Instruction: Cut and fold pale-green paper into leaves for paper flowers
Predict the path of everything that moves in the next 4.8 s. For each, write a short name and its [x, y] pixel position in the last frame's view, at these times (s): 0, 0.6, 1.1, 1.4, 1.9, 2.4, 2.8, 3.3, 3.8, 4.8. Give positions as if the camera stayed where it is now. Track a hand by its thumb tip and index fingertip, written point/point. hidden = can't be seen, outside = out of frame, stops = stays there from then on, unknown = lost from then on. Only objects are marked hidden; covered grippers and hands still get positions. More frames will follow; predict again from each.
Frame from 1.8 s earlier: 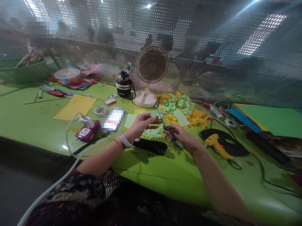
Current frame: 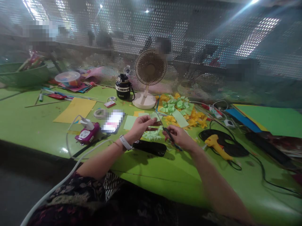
black-handled scissors: [166, 130] [165, 129] [165, 129] [165, 129] [165, 129] [164, 129] [164, 129] [165, 129] [160, 132] hidden
pale-green paper leaf: [154, 117] [155, 117] [155, 118] [155, 119] [155, 119] [154, 119] [154, 119] [151, 118] [152, 121] [158, 130]
left hand: [158, 119]/[152, 122] [157, 118]/[152, 121] [156, 117]/[152, 120] [157, 118]/[152, 121] [156, 117]/[152, 120] [156, 117]/[152, 119] [155, 117]/[152, 119] [150, 111]/[149, 116] [151, 116]/[152, 117] [158, 123]/[154, 108]
right hand: [160, 133]/[166, 135] [160, 133]/[166, 135] [160, 133]/[168, 136] [161, 133]/[167, 135] [160, 132]/[167, 136] [160, 132]/[167, 136] [159, 132]/[167, 136] [161, 130]/[167, 133] [160, 135]/[163, 134] [160, 126]/[157, 129]

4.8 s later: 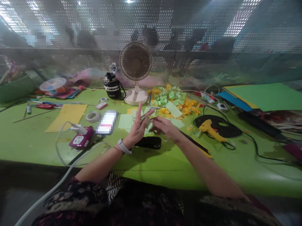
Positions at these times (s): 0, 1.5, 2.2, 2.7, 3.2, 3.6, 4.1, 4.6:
pale-green paper leaf: [150, 124] [143, 120] [149, 119] [149, 119] [152, 119] stops
left hand: [149, 117]/[144, 103] [147, 122]/[144, 117] [151, 119]/[148, 119] [151, 119]/[147, 119] [152, 119]/[150, 119] [154, 121]/[153, 119] stops
right hand: [152, 120]/[150, 123] [178, 123]/[184, 123] [168, 122]/[166, 116] [160, 124]/[154, 114] [155, 121]/[156, 122] [156, 119]/[158, 121] [156, 120]/[158, 121] [158, 118]/[161, 119]

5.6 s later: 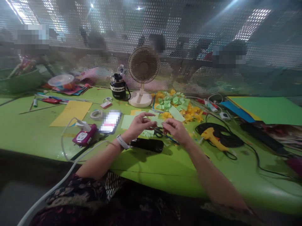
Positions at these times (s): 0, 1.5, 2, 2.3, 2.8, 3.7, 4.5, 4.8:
left hand: [157, 123]/[154, 117] [157, 123]/[153, 125] [158, 125]/[158, 125] [159, 126]/[159, 125] [159, 125]/[160, 125] [160, 128]/[159, 129] [160, 126]/[157, 129] [155, 118]/[152, 122]
right hand: [160, 123]/[165, 129] [160, 128]/[156, 128] [159, 124]/[160, 124] [159, 123]/[161, 123] [160, 123]/[161, 124] [160, 123]/[163, 125] [159, 123]/[163, 129] [160, 133]/[162, 131]

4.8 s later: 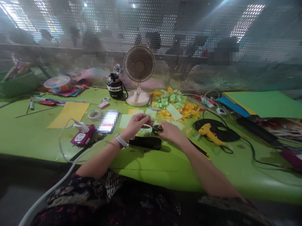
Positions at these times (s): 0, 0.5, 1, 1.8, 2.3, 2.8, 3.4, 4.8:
black-handled scissors: [156, 129] [160, 128] [164, 121] [161, 123] stops
pale-green paper leaf: [151, 119] [150, 119] [149, 116] [148, 113] stops
right hand: [158, 130]/[160, 129] [164, 134]/[167, 135] [164, 126]/[167, 124] [156, 127]/[160, 124] [155, 128]/[159, 127] stops

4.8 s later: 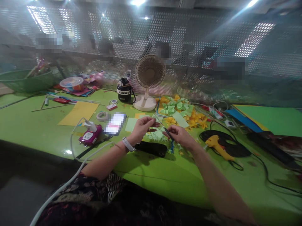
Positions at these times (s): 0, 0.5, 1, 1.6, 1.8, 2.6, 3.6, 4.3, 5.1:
pale-green paper leaf: [155, 119] [155, 118] [155, 118] [156, 118] [155, 118] [154, 121] [162, 128] stops
left hand: [157, 119]/[155, 122] [157, 119]/[154, 122] [157, 119]/[154, 122] [158, 120]/[155, 122] [158, 119]/[155, 122] [152, 119]/[156, 119] [163, 131]/[162, 132] [161, 128]/[157, 132] [152, 124]/[150, 125]
right hand: [161, 135]/[167, 134] [161, 135]/[167, 134] [163, 135]/[170, 135] [164, 136]/[170, 136] [165, 136]/[171, 136] [166, 133]/[170, 134] [165, 130]/[163, 123] [161, 131]/[161, 128] [161, 133]/[162, 135]

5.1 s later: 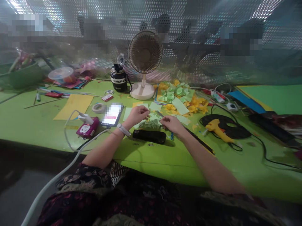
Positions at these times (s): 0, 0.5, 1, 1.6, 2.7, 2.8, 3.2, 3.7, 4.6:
small pale-green paper piece: hidden hidden [152, 117] [155, 116] [158, 114] [159, 114] [159, 115] [158, 115] [161, 116]
left hand: [150, 112]/[149, 114] [148, 120]/[151, 118] [150, 122]/[152, 124] [152, 112]/[153, 115] [159, 117]/[160, 115] [159, 117]/[159, 116] [158, 119]/[159, 116] [161, 118]/[160, 118] [160, 116]/[157, 118]
right hand: [160, 121]/[161, 123] [157, 121]/[158, 123] [157, 119]/[158, 121] [163, 118]/[163, 120] [165, 114]/[166, 116] [164, 114]/[166, 116] [164, 115]/[166, 117] [164, 115]/[166, 117] [163, 115]/[169, 117]

